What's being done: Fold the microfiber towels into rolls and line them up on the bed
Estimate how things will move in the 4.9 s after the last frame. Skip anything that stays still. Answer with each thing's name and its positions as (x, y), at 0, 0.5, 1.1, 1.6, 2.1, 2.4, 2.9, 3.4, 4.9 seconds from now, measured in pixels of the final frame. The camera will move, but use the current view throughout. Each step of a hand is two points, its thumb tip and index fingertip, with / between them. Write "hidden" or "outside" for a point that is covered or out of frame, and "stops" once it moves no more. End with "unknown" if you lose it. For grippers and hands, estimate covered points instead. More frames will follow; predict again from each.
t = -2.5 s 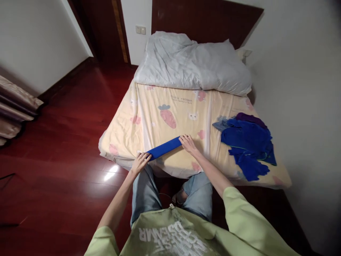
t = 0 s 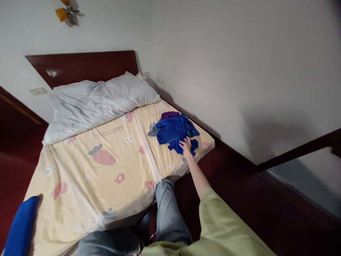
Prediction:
blue microfiber towel with white tag: (172, 130) (173, 131) (156, 141) (111, 200) (115, 212) (123, 206) (133, 214) (128, 204) outside
right hand: (182, 141)/(185, 136) (181, 133)/(181, 129) (143, 135)/(144, 131) (62, 212)/(89, 190) (58, 241)/(98, 203) (87, 223)/(114, 197) (123, 213)/(141, 195) (128, 192)/(141, 187) (170, 185)/(169, 182)

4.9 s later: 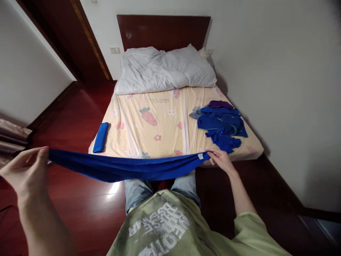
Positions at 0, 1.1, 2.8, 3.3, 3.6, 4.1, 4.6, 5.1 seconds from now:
blue microfiber towel with white tag: (128, 168) (156, 151) (157, 141) (156, 142) (156, 142) (155, 141) (154, 137) (154, 137)
right hand: (207, 153)/(204, 152) (228, 133)/(230, 132) (196, 144)/(199, 147) (193, 136)/(194, 135) (189, 126)/(189, 125) (188, 122)/(189, 122) (179, 124)/(180, 121) (180, 124)/(183, 121)

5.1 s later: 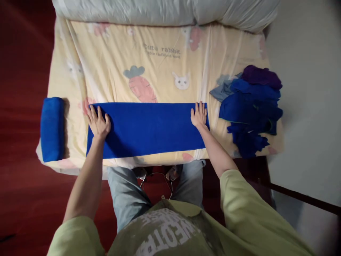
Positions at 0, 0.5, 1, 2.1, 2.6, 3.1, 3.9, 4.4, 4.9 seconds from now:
left hand: (109, 115)/(99, 106) (111, 138)/(102, 129) (105, 152)/(93, 145) (126, 191)/(115, 184) (127, 189)/(114, 183) (126, 189)/(113, 183) (127, 187)/(113, 182) (136, 152)/(140, 149) (154, 108)/(156, 104)
right hand: (194, 109)/(197, 102) (193, 132)/(195, 122) (200, 140)/(204, 130) (167, 178)/(167, 171) (158, 160)/(159, 160) (158, 149)/(157, 150) (158, 151)/(156, 150) stops

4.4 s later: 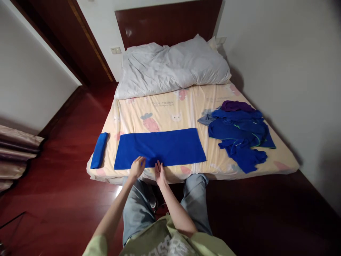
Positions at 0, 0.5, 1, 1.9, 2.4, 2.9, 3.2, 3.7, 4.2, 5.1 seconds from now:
blue microfiber towel with white tag: (159, 149) (160, 149) (159, 149) (157, 135) (154, 141) (160, 157) (161, 154) (156, 122) (161, 150) (162, 156)
left hand: (144, 160)/(148, 159) (159, 134)/(160, 132) (159, 129)/(159, 130) (126, 109)/(127, 110) (106, 124)/(108, 120) (109, 146)/(111, 140) (124, 132)/(124, 131) (121, 133)/(122, 126) (145, 168)/(146, 168) (139, 166)/(140, 167)
right hand: (161, 162)/(159, 161) (162, 162)/(159, 162) (162, 163)/(160, 162) (193, 133)/(195, 139) (198, 118)/(195, 121) (210, 137)/(210, 137) (190, 119)/(194, 126) (195, 126)/(195, 130) (179, 164)/(181, 165) (182, 158)/(182, 156)

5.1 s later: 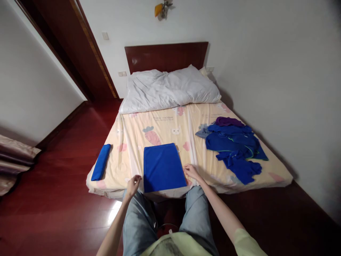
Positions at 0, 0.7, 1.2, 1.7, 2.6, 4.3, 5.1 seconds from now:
blue microfiber towel with white tag: (164, 167) (164, 169) (164, 168) (164, 169) (163, 158) (161, 159) (162, 163)
left hand: (141, 177)/(142, 179) (147, 150)/(148, 151) (145, 147)/(146, 148) (147, 148)/(148, 147) (148, 139)/(148, 138) (142, 183)/(149, 176) (143, 181)/(145, 178)
right hand: (183, 169)/(183, 168) (174, 148)/(171, 148) (173, 143)/(172, 144) (173, 145)/(173, 145) (172, 136)/(172, 136) (183, 178)/(176, 174) (184, 181)/(180, 177)

